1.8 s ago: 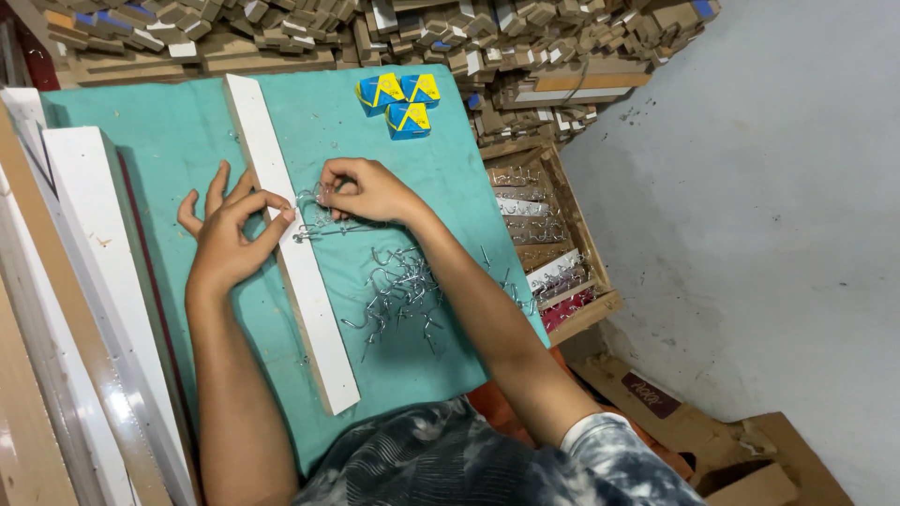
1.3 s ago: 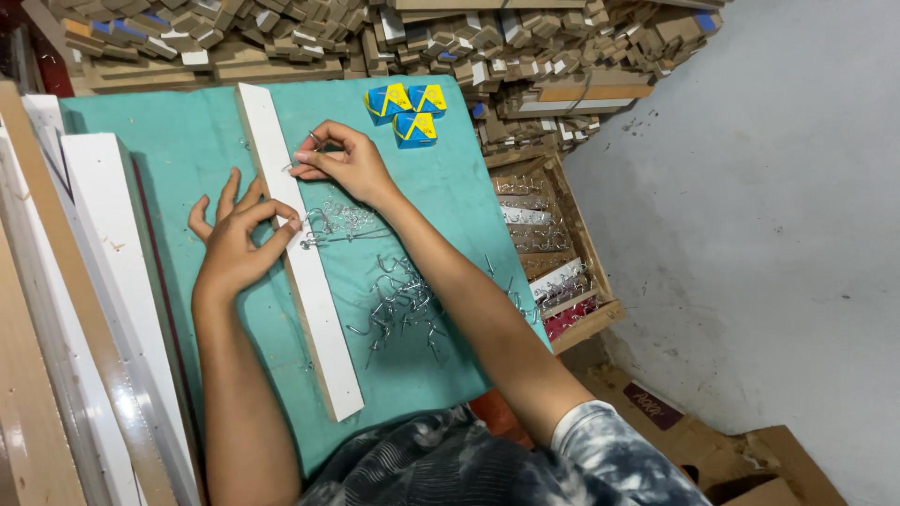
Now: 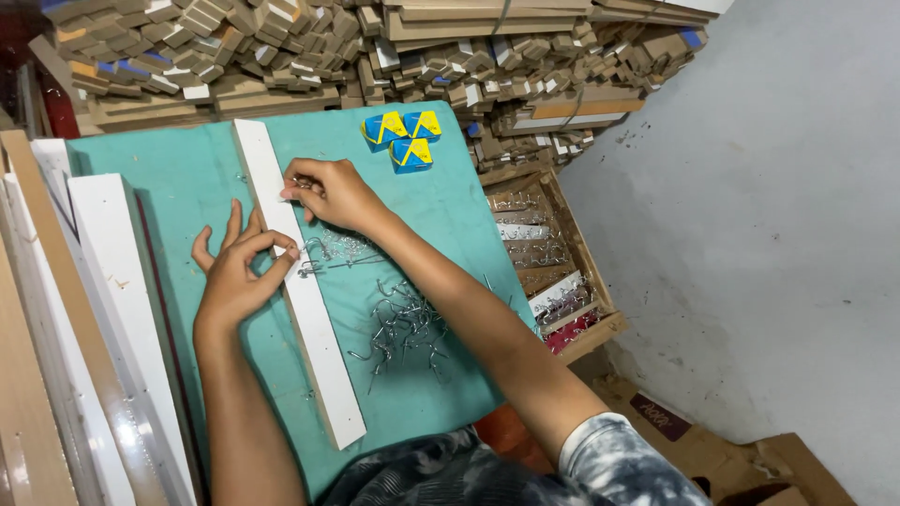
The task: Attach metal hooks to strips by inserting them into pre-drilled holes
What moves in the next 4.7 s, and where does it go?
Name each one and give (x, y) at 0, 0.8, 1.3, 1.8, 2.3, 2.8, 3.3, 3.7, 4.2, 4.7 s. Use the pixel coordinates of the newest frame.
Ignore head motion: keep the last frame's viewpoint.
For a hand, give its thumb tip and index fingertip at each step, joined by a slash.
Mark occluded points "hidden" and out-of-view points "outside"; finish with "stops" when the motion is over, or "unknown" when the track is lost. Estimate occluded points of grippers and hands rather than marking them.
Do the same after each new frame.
white wooden strip: (301, 285) (302, 284) (306, 282) (311, 302) (310, 302) (309, 303) (312, 303) (316, 298) (276, 239) (276, 236)
metal screw hook: (290, 191) (289, 194) (289, 194) (299, 221) (299, 223) (299, 223) (299, 223) (299, 223) (271, 164) (264, 163)
metal screw hook: hidden (300, 244) (307, 237) (294, 169) (289, 162) (285, 161) (277, 158) (277, 156) (246, 108) (242, 110)
metal screw hook: hidden hidden hidden hidden hidden hidden hidden hidden (413, 253) (391, 283)
left hand: (298, 254)/(296, 254) (293, 245)/(298, 248) (293, 236)/(271, 187) (303, 273)/(272, 220) (302, 274)/(270, 220) (302, 275)/(271, 221) (305, 276)/(273, 223) (307, 269)/(281, 220) (258, 197)/(237, 157) (267, 225)/(245, 186)
right hand: (286, 193)/(285, 189) (320, 253)/(296, 209) (308, 238)/(305, 229) (299, 164)/(293, 158) (294, 154)/(290, 151) (286, 157)/(286, 160) (274, 158)/(277, 157) (274, 164)/(270, 136) (405, 264)/(404, 247) (401, 273)/(386, 273)

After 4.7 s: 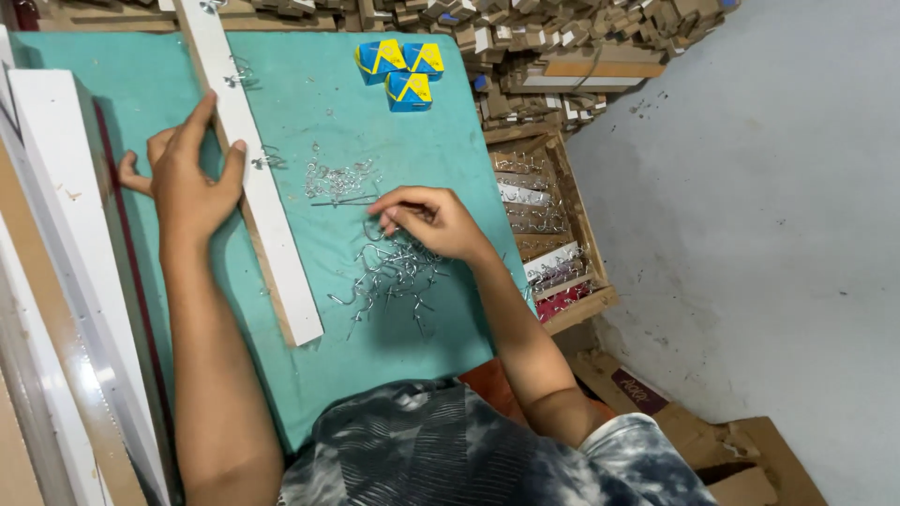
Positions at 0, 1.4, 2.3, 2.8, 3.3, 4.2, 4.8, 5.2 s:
metal screw hook: (239, 76) (221, 64) (221, 64) (204, 68) (217, 62) stops
metal screw hook: (211, 6) outside stops
metal screw hook: (377, 225) (261, 233) (293, 231) (270, 237) (274, 235) (281, 231) stops
metal screw hook: hidden hidden (391, 226) (396, 215) (379, 231) (323, 302) (311, 302) hidden
left hand: (241, 148)/(217, 100) (253, 162)/(235, 118) (256, 153)/(214, 107) (238, 172)/(221, 131) (374, 264)/(370, 225) (347, 336)/(255, 264) (335, 326)/(262, 264) (325, 328)/(266, 261)
right hand: (387, 212)/(371, 212) (276, 252)/(277, 246) (386, 227)/(383, 220) (388, 220)/(387, 210) (393, 231)/(392, 211) (328, 306)/(322, 304) (332, 307)/(335, 308) (312, 306)/(288, 301)

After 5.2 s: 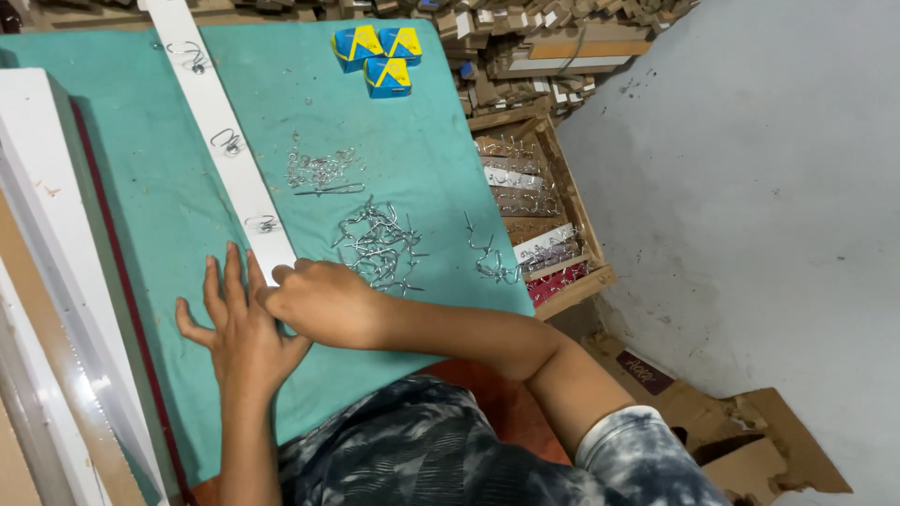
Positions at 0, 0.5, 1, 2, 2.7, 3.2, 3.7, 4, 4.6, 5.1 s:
white wooden strip: (229, 146) (231, 141) (232, 139) (229, 144) (225, 137) (241, 133) (503, 135) (583, 217) (541, 223) (540, 222)
metal screw hook: (190, 58) (190, 58) (190, 58) (190, 58) (197, 52) (358, 52) (505, 53) (620, 183) hidden hidden
metal screw hook: outside outside outside hidden outside (418, 78) (570, 134) (638, 160) hidden hidden
metal screw hook: (262, 224) (262, 224) (262, 224) (262, 224) (253, 218) (237, 211) (489, 221) (578, 243) hidden hidden
metal screw hook: hidden hidden hidden hidden (279, 299) (247, 304) (472, 307) (540, 284) hidden hidden
small bunch of metal hooks: (491, 260) (491, 260) (491, 260) (491, 260) (491, 260) (491, 260) (491, 260) (491, 260) (491, 260) (509, 250)
left hand: (313, 320)/(250, 255) (297, 304)/(255, 253) (289, 299)/(257, 252) (312, 314)/(249, 256) (303, 319)/(229, 250) (284, 305)/(222, 251) (484, 345)/(480, 241) (529, 300)/(563, 230) (503, 245)/(520, 204) (514, 180)/(520, 148)
right hand: (299, 299)/(276, 295) (273, 304)/(260, 287) (286, 305)/(261, 276) (308, 308)/(316, 304) (369, 237)/(387, 190) (357, 252)/(363, 198) (538, 187)/(558, 139) (590, 216)/(603, 188) (547, 221)/(551, 212) (500, 274)/(495, 243)

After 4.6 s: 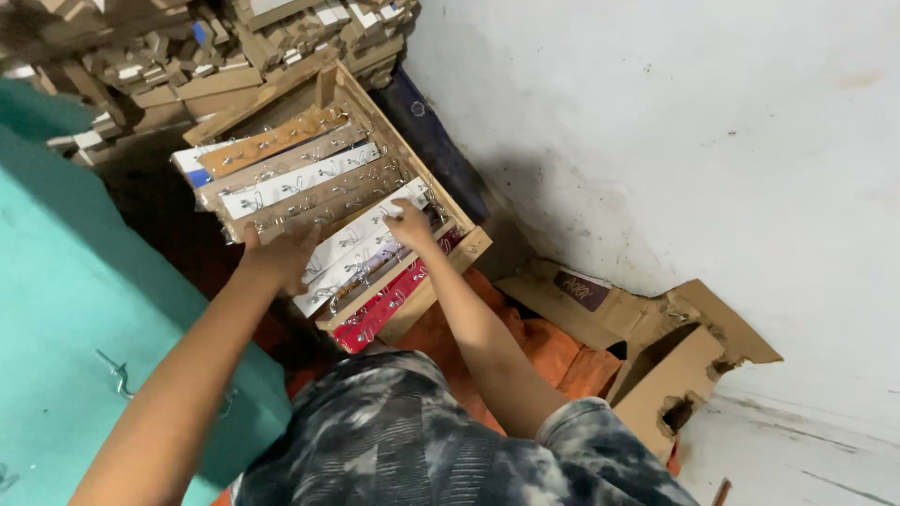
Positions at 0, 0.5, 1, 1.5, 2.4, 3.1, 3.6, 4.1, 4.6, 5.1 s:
small bunch of metal hooks: (120, 377) (188, 400) (56, 481) outside hidden hidden hidden hidden hidden hidden
left hand: (308, 290)/(316, 225) (75, 347)/(71, 284) outside outside outside outside outside outside outside outside
right hand: (376, 221)/(384, 203) (211, 418)/(163, 395) (17, 485)/outside outside outside outside outside outside outside outside

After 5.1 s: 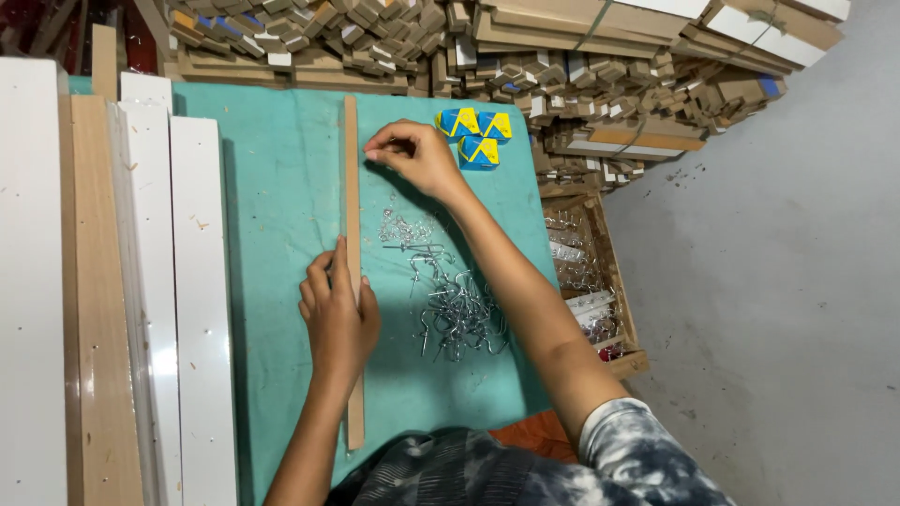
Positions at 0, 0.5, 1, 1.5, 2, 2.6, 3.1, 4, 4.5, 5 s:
small metal screw eye: (366, 152) (353, 143) stops
right hand: (366, 157)/(366, 146) (356, 147)/(356, 137) (354, 145)/(358, 142) (340, 164)/(356, 139) (348, 151)/(353, 145) (340, 171)/(347, 144) (339, 151)/(349, 149) stops

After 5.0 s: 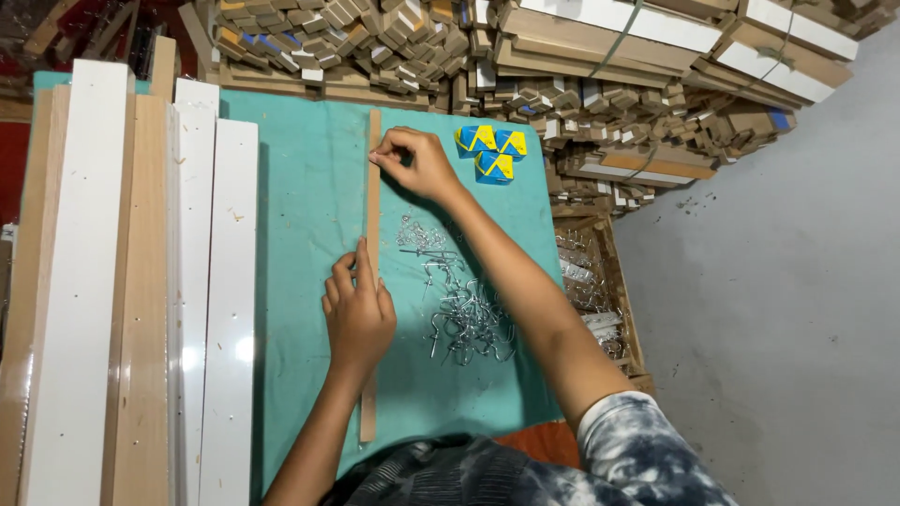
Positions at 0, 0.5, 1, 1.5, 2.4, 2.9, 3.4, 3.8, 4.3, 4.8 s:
right hand: (369, 160)/(375, 157) (373, 160)/(368, 152) (371, 157)/(379, 160) (367, 162)/(377, 157) (371, 155)/(377, 153) (380, 145)/(381, 151) (382, 159)/(388, 157) (389, 149)/(377, 147) (371, 148)/(390, 156) (372, 149)/(385, 156)

